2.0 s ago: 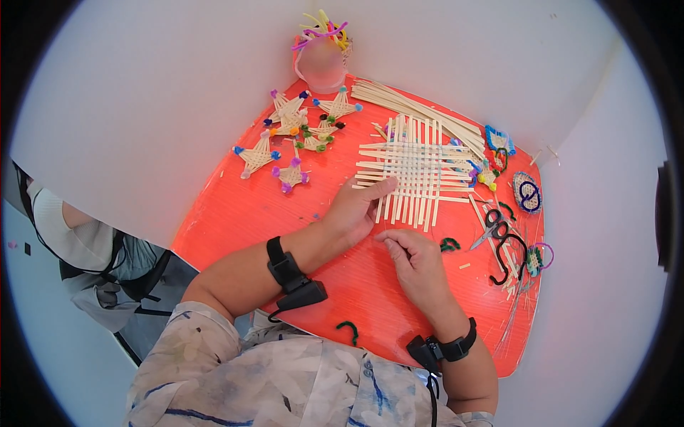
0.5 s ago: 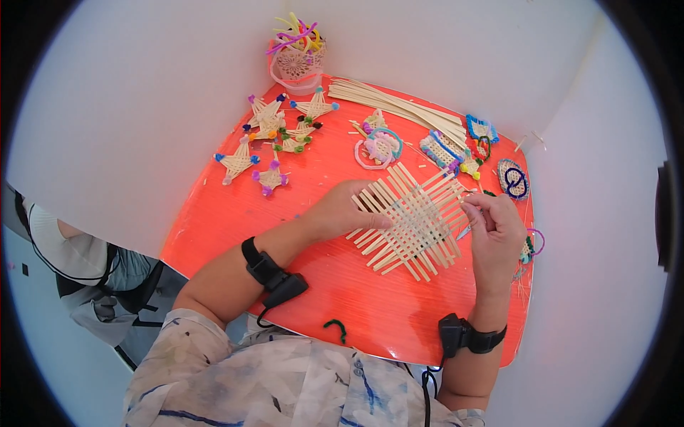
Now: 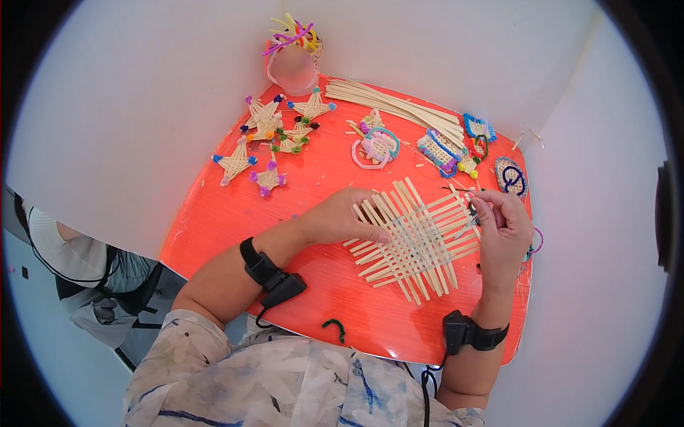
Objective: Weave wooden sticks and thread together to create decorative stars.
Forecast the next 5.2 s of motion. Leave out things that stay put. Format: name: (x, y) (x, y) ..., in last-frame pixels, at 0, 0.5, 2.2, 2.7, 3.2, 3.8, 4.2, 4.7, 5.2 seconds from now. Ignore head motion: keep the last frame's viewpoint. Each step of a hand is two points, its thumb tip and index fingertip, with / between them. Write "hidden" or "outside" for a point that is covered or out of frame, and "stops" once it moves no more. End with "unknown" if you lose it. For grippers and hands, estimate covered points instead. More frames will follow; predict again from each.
woven wooden stick lattice: (415, 239) (412, 251) (390, 161) (403, 185) (411, 234) (408, 253) (417, 219) (400, 200) (375, 219)
left hand: (387, 240)/(390, 222) (384, 239)/(394, 225) (365, 173)/(363, 172) (379, 192)/(379, 186) (383, 229)/(386, 223) (377, 237)/(382, 230) (378, 211)/(385, 206) (358, 196)/(374, 185) (351, 201)/(355, 192)
right hand: (477, 201)/(482, 197) (468, 204)/(467, 200) (378, 234)/(374, 228) (408, 223)/(408, 217) (465, 207)/(469, 199) (464, 204)/(464, 200) (437, 208)/(430, 202) (440, 199)/(436, 196) (450, 196)/(449, 193)

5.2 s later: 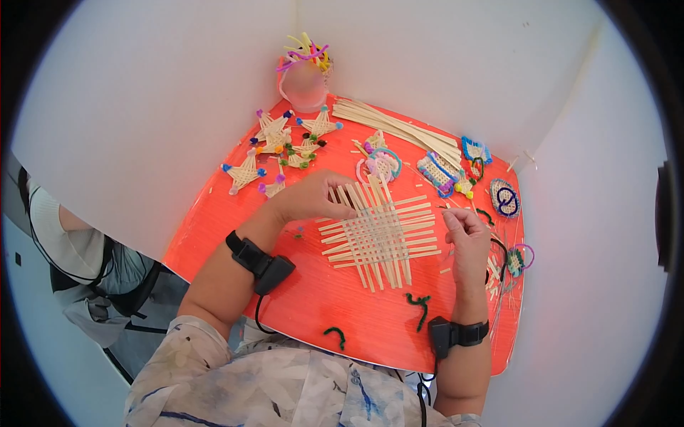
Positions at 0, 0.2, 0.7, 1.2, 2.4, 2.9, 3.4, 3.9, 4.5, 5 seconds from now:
woven wooden stick lattice: (376, 234) (370, 235) (393, 226) (381, 203) (383, 214) (395, 221) (384, 259) (369, 275) (370, 248) (397, 233)
left hand: (354, 216)/(358, 208) (347, 217)/(355, 208) (357, 215)/(373, 200) (345, 190)/(357, 178) (352, 191)/(383, 185) (363, 196)/(381, 186) (370, 222)/(388, 210) (378, 243)/(409, 231) (383, 217)/(403, 222) (376, 211)/(397, 209)
right hand: (446, 214)/(445, 212) (452, 213)/(450, 210) (424, 219)/(423, 216) (444, 213)/(440, 214) (403, 243)/(404, 241) (417, 230)/(421, 215) (397, 245)/(396, 222) (380, 256)/(395, 206) (407, 240)/(416, 225) (430, 220)/(437, 208)

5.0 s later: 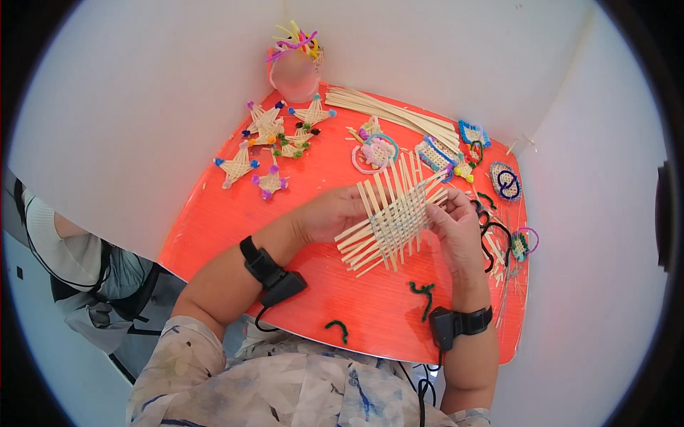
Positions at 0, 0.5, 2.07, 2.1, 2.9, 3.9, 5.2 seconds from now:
woven wooden stick lattice: (398, 219) (385, 233) (389, 234) (389, 236) (396, 246) (367, 232) (397, 201)
left hand: (375, 197)/(396, 194) (399, 219)/(411, 199) (398, 218)/(407, 192) (397, 219)/(406, 192) (391, 220)/(400, 185) (357, 191)/(380, 194) (356, 167)/(369, 167)
right hand: (431, 204)/(438, 193) (402, 214)/(408, 191) (403, 217)/(411, 217) (403, 217)/(411, 217) (404, 223)/(411, 219) (400, 223)/(398, 220) (442, 205)/(438, 186)

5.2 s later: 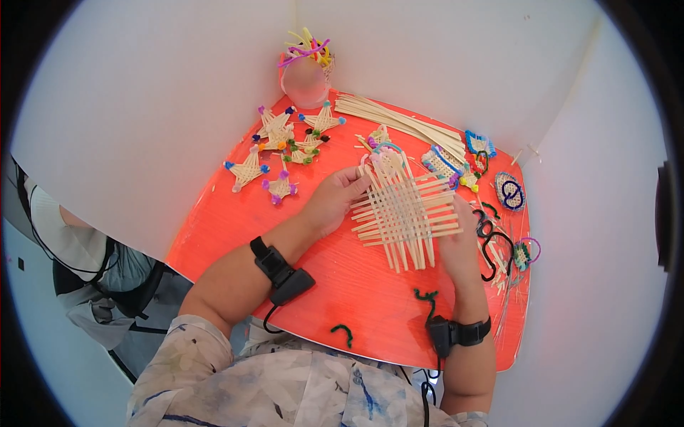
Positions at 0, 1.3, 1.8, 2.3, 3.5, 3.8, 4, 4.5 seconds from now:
woven wooden stick lattice: (404, 209) (411, 217) (406, 216) (403, 215) (389, 209) (388, 209) (389, 207) (390, 202)
left hand: (365, 175)/(378, 176) (386, 199)/(394, 196) (378, 196)/(389, 195) (377, 195)/(390, 195) (368, 187)/(375, 183) (370, 190)/(376, 185) stops
right hand: (447, 215)/(444, 196) (440, 216)/(446, 200) (456, 213)/(437, 205) (468, 206)/(458, 202) (451, 225)/(444, 194) (444, 229)/(443, 197) (438, 227)/(448, 194) (432, 226)/(457, 194)

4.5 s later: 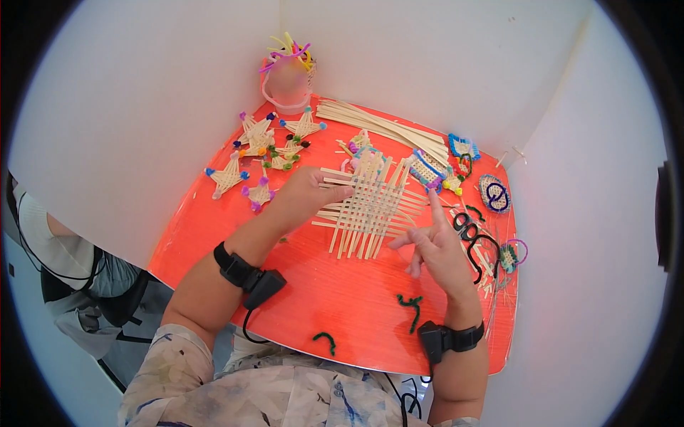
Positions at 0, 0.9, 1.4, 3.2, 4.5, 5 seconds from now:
woven wooden stick lattice: (369, 206) (365, 195) (358, 187) (371, 197) (387, 209) (393, 218)
left hand: (352, 192)/(358, 187) (341, 183)/(349, 175) (333, 175)/(340, 169) (348, 185)/(356, 180) (361, 202)/(370, 190) (371, 218)/(379, 203)
right hand: (412, 229)/(438, 196) (436, 219)/(436, 201) (462, 215)/(448, 212) (436, 218)/(436, 183) (415, 221)/(450, 192) (420, 216)/(458, 195)

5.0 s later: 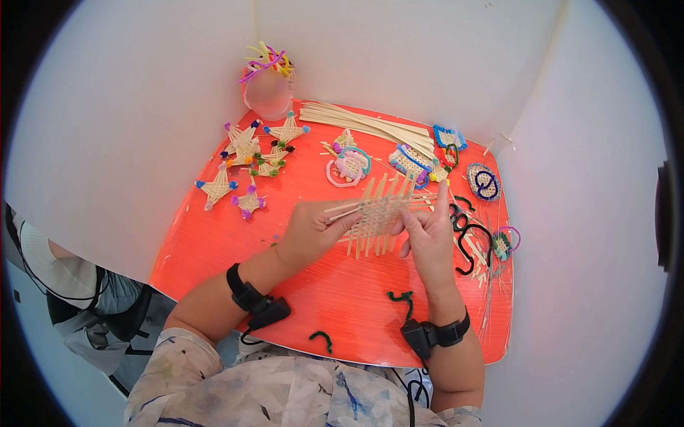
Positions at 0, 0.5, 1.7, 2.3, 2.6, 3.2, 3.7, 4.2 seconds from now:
woven wooden stick lattice: (381, 217) (381, 218) (371, 199) (349, 179) (371, 199) (381, 213) stops
left hand: (357, 218)/(365, 203) (360, 219)/(365, 204) (349, 200)/(354, 190) (322, 177)/(329, 168) (346, 198)/(351, 189) (354, 217)/(362, 203) stops
right hand: (406, 212)/(445, 188) (407, 210)/(446, 190) (372, 235)/(401, 186) (384, 231)/(384, 192) (432, 206)/(437, 176) (422, 207)/(443, 179) (418, 208)/(450, 179) (413, 207)/(452, 182)

